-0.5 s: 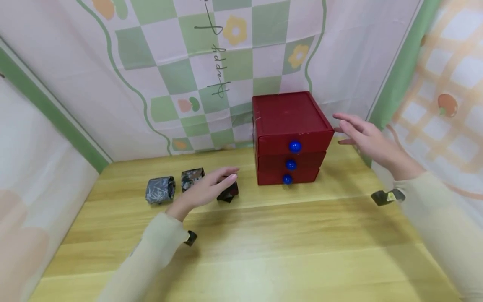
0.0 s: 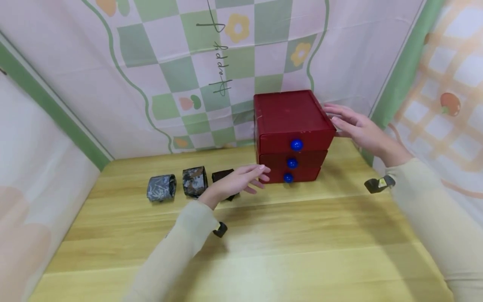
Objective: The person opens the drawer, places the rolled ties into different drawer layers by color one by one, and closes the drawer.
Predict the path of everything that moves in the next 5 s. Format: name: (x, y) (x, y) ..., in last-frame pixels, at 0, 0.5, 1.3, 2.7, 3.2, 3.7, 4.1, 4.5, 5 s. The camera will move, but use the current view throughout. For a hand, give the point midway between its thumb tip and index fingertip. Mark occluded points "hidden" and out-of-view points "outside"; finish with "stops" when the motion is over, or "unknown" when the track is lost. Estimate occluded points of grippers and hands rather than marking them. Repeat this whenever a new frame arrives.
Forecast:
red drawer with blue knob: (297, 142) (297, 142) (297, 142) (297, 141) (297, 142) (299, 146) (300, 149) (302, 151) (303, 154)
left hand: (277, 169) (301, 160) (314, 147) (313, 149) (314, 151) (316, 157) (318, 162) (319, 165) (321, 168)
right hand: (337, 114) (333, 116) (330, 118) (329, 119) (329, 118) (329, 119) stops

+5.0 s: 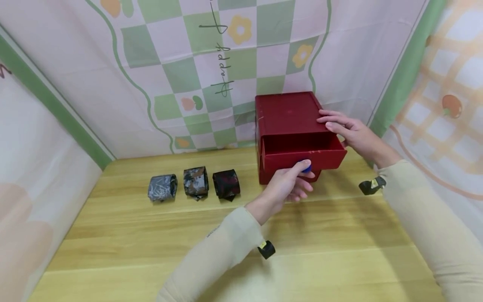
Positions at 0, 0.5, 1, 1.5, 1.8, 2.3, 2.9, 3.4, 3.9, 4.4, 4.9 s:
red drawer with blue knob: (304, 155) (306, 160) (308, 168) (310, 174) stops
left hand: (322, 169) (324, 177) (327, 191) (329, 199) (328, 201) (328, 201) (327, 202) (323, 208) (310, 210) (291, 205) (278, 195)

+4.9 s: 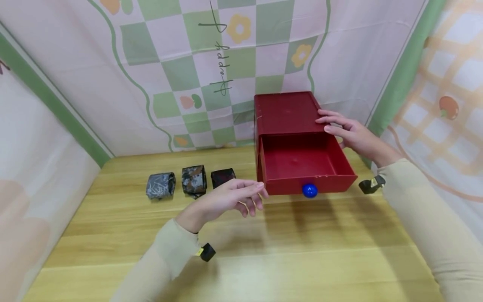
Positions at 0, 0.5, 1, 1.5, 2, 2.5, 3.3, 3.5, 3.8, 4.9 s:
left hand: (275, 194) (257, 174) (251, 168) (242, 163) (237, 166) (232, 167) (231, 174) stops

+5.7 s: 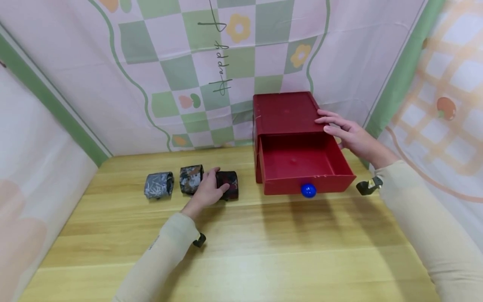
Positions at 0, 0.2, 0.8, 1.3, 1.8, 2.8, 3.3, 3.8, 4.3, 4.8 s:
dark red and black rolled tie: (227, 185) (229, 185) (229, 187) (230, 185) (231, 180) (232, 178) (235, 173) (237, 170) (244, 159) (262, 152)
left hand: (234, 175) (236, 176) (239, 181) (240, 180) (239, 171) (241, 171) (243, 165) (243, 160) (248, 149) (265, 139)

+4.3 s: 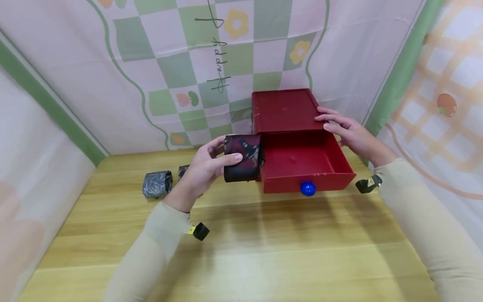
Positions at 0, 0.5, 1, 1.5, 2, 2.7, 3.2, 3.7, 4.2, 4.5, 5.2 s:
dark red and black rolled tie: (243, 158) (262, 151) (276, 144) (289, 149) (295, 150) (296, 154) (300, 157) stops
left hand: (247, 148) (264, 137) (279, 128) (296, 130) (306, 135) (307, 139) (303, 145) (306, 153) (306, 157) (304, 158) (308, 151)

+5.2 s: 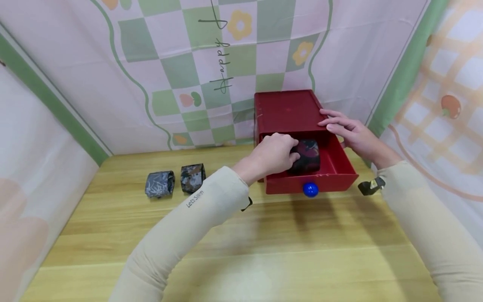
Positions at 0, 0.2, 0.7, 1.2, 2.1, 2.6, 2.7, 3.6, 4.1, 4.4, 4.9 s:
left hand: (310, 152) (313, 149) (338, 176) (334, 227) (328, 201) (331, 197) stops

